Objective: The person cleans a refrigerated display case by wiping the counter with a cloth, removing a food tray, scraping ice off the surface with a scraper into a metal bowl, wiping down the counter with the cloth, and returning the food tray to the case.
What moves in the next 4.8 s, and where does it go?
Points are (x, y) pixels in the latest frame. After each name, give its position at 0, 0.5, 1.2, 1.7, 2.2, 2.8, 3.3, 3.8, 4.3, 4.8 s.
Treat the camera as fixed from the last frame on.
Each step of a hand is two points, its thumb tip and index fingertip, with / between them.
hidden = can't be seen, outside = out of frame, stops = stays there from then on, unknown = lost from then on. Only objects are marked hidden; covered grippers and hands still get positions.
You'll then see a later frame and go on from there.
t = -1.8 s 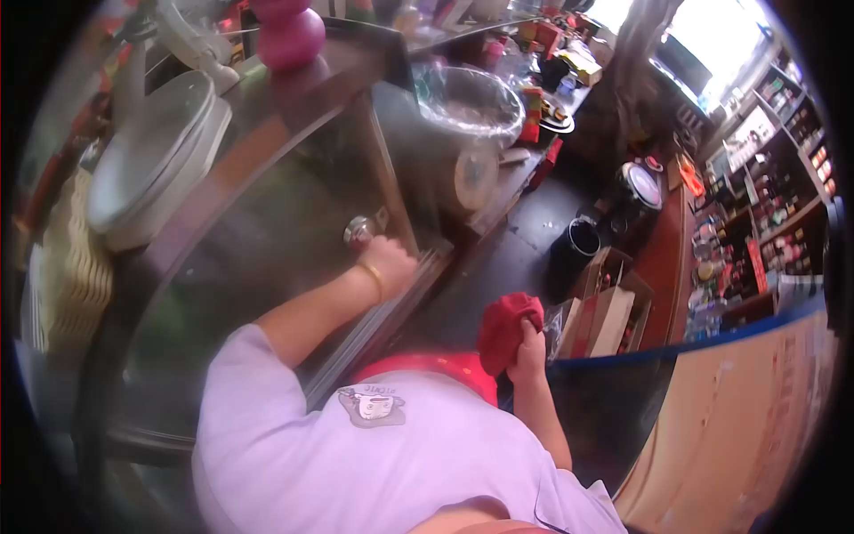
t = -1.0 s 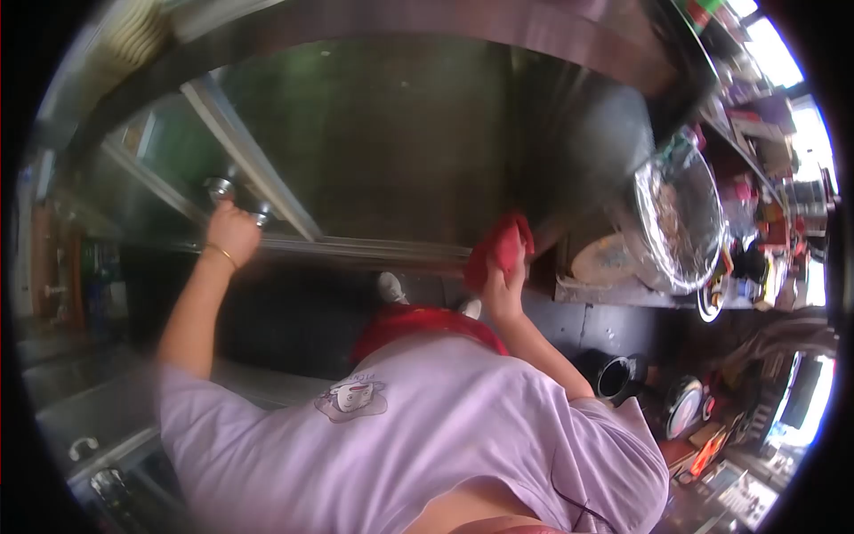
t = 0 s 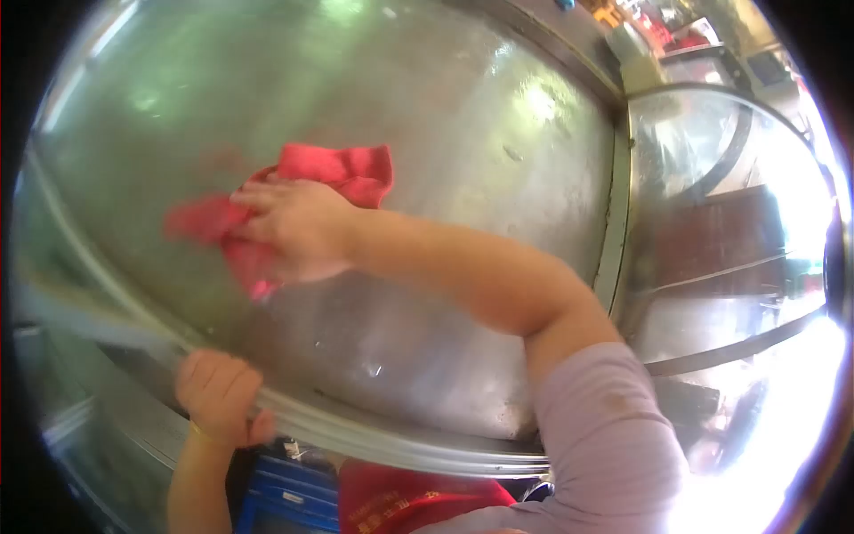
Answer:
red cloth: (300, 194) (518, 39) (406, 85) (404, 149) (557, 194) (569, 254) (321, 291) (95, 187) (170, 76) outside
left hand: (275, 406)/(250, 384) (285, 393)/(273, 371) (295, 381)/(279, 363) (286, 400)/(273, 386) (287, 388)/(276, 374) (274, 347)/(269, 336) (263, 383)/(251, 381) (274, 394)/(260, 405) (286, 403)/(269, 398) (294, 410)/(279, 399)
right hand: (282, 240)/(262, 217) (501, 38)/(502, 28) (395, 132)/(380, 126) (413, 160)/(396, 146) (480, 151)/(488, 128) (538, 249)/(563, 221) (295, 304)/(322, 253) (169, 199)/(161, 162) (259, 290)/(228, 265) (256, 58)/(250, 46)

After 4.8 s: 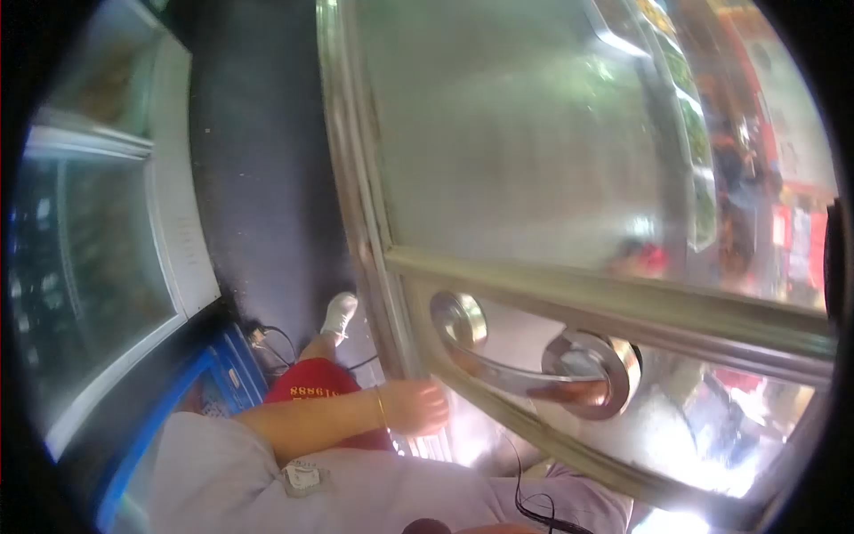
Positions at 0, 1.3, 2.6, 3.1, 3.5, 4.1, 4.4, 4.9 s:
red cloth: (640, 259) (461, 490) hidden hidden hidden hidden hidden outside
left hand: (440, 426)/(435, 416) (367, 435)/(382, 422) unknown
right hand: (578, 242)/(583, 222) (494, 475)/(462, 470) unknown

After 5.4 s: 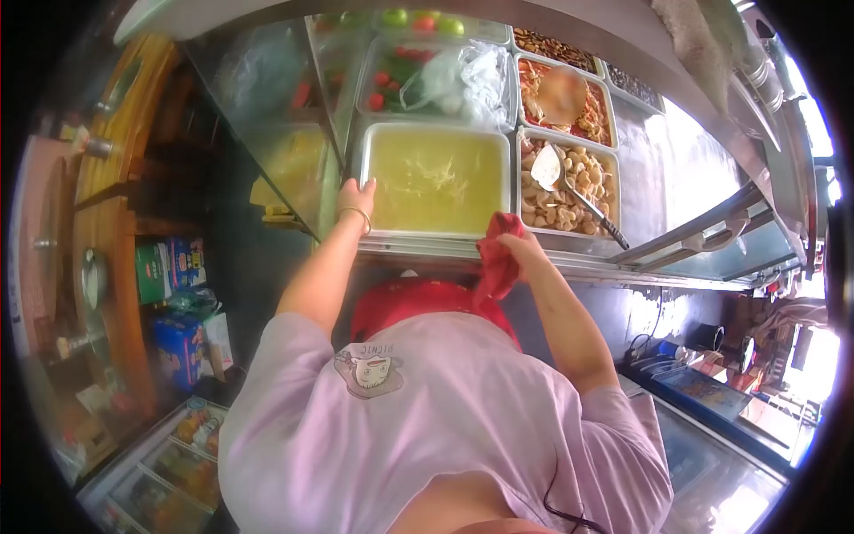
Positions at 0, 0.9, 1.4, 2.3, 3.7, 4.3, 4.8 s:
red cloth: (498, 256) (552, 293) (409, 363) (160, 344) (108, 200) (104, 219) (104, 219)
white tray of yellow liquid: (435, 182) (437, 279) (313, 421) (141, 405) (115, 351) (107, 346) (109, 345)
scraper with black handle: hidden hidden hidden (100, 251) (100, 251) (100, 265) (105, 234)
left hand: (371, 179)/(364, 188) (370, 321)/(374, 325) (317, 456)/(318, 454) (181, 437)/(182, 435) (134, 370)/(136, 367) (124, 356)/(131, 348) (101, 300)/(105, 298)
right hand: (498, 236)/(497, 226) (554, 299)/(537, 278) (394, 395)/(375, 386) (132, 368)/(133, 369) (90, 231)/(91, 229) (89, 269)/(85, 265) (85, 258)/(91, 258)

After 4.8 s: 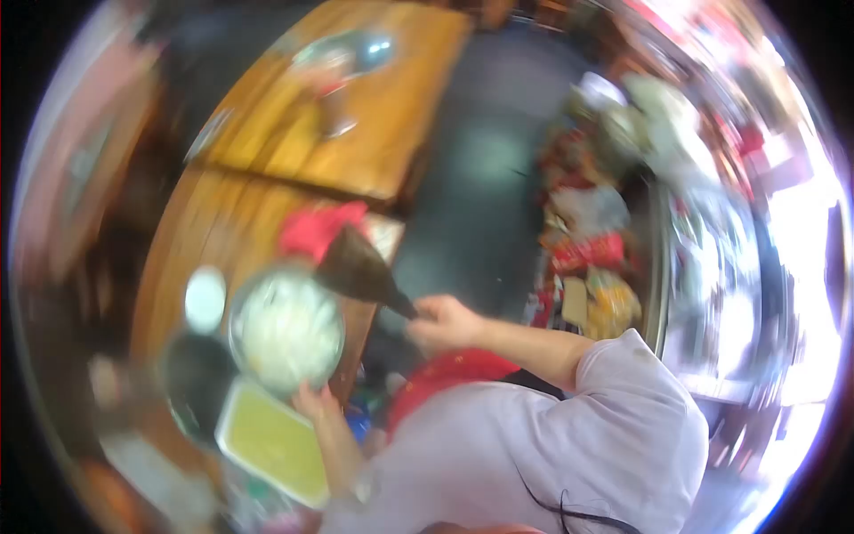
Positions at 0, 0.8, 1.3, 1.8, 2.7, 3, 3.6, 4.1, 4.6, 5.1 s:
metal bowl of ice: (286, 331) (593, 389) (673, 416) (686, 378) (667, 406) (658, 411) (669, 410) (667, 413) (675, 406) (683, 388)
scraper with black handle: (363, 272) (635, 425) (703, 382) (692, 325) (704, 352) (702, 354) (692, 358) (677, 346) (693, 326) (690, 318)
left hand: (303, 375)/(296, 368) (568, 408)/(567, 391) (656, 412)/(657, 407) (671, 388)/(672, 382) (654, 440)/(650, 433) (650, 446)/(643, 439) (666, 442)/(657, 438) (662, 447)/(654, 444) (664, 440)/(659, 435) (670, 422)/(665, 416)
right hand: (412, 326)/(414, 328) (637, 453)/(636, 449) (707, 410)/(712, 399) (707, 341)/(705, 334) (717, 364)/(713, 357) (715, 364)/(712, 357) (710, 365)/(705, 360) (699, 352)/(693, 348) (707, 335)/(702, 328) (707, 325)/(701, 319)

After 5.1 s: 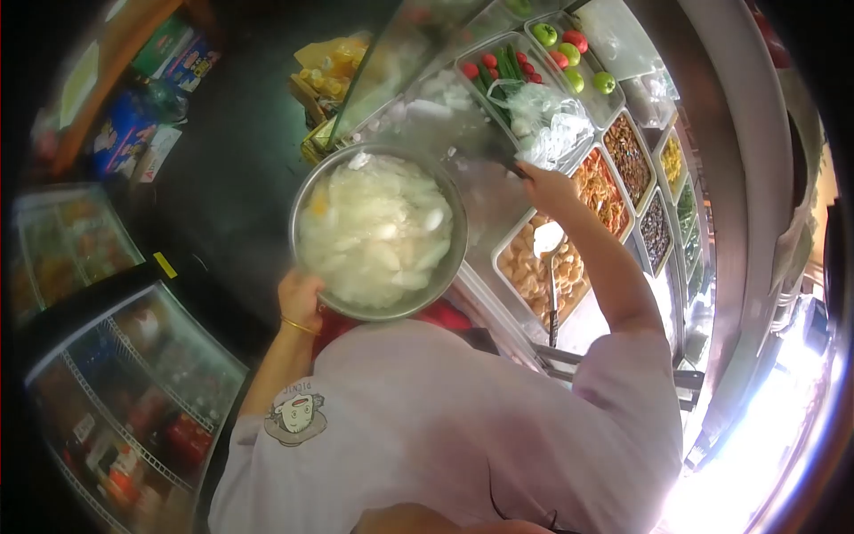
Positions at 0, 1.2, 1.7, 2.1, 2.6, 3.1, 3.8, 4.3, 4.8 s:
metal bowl of ice: (378, 232) (376, 228) (376, 227) (374, 226) (382, 221) stops
scraper with black handle: (494, 150) (458, 143) (458, 143) (458, 143) (458, 143) (458, 143) (457, 134) (547, 120) (549, 91)
clear tray of vegetables with plastic bag: (523, 101) (528, 103) (521, 115) (567, 104) (579, 54) (584, 71) stops
left hand: (318, 283)/(318, 263) (321, 282)/(318, 264) (319, 275)/(319, 260) (314, 275)/(316, 257) (327, 277)/(325, 261) (334, 270)/(331, 255) (322, 263)/(321, 245) (317, 265)/(319, 243) (315, 269)/(312, 241)
right hand: (527, 180)/(520, 165) (538, 160)/(531, 157) (540, 182)/(533, 178) (588, 190)/(582, 181) (605, 113)/(598, 105) (578, 119)/(569, 116) (474, 185)/(476, 157) (564, 149)/(563, 140) (564, 111)/(563, 103)

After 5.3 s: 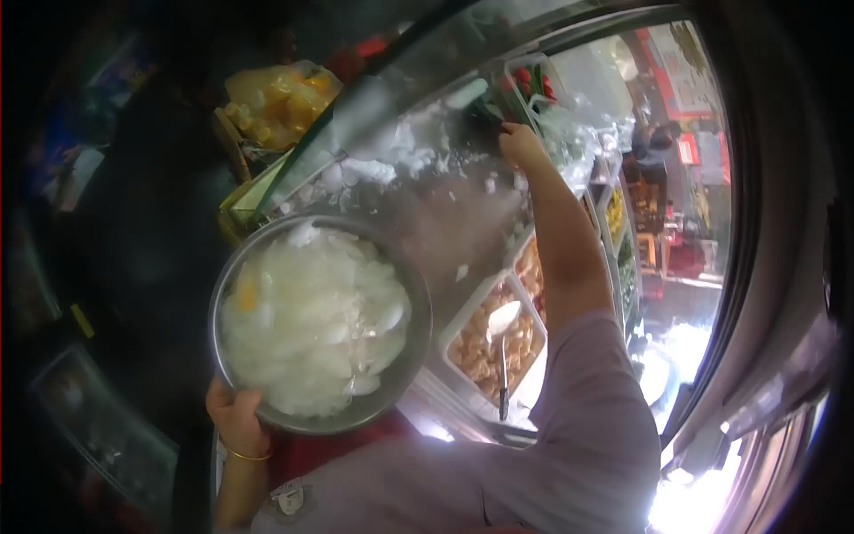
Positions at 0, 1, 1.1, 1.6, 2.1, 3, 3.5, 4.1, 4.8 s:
metal bowl of ice: (320, 324) (321, 321) (322, 319) (323, 320) (325, 318) (302, 327) (307, 323) (299, 329) (293, 343)
scraper with black handle: (487, 113) (490, 222) (516, 199) (521, 193) (415, 243) (481, 238) (443, 233) stops
left hand: (252, 396)/(244, 359) (250, 385)/(248, 360) (249, 385)/(247, 359) (248, 383)/(243, 358) (249, 383)/(241, 354) (221, 371)/(218, 332) (222, 367)/(219, 329) (215, 364)/(200, 329) (210, 363)/(193, 340)
right hand: (503, 141)/(502, 134) (528, 260)/(523, 248) (533, 235)/(530, 223) (529, 215)/(530, 203) (455, 267)/(465, 252) (479, 263)/(495, 250) (450, 265)/(461, 252) (492, 177)/(506, 171) (456, 92)/(479, 87)

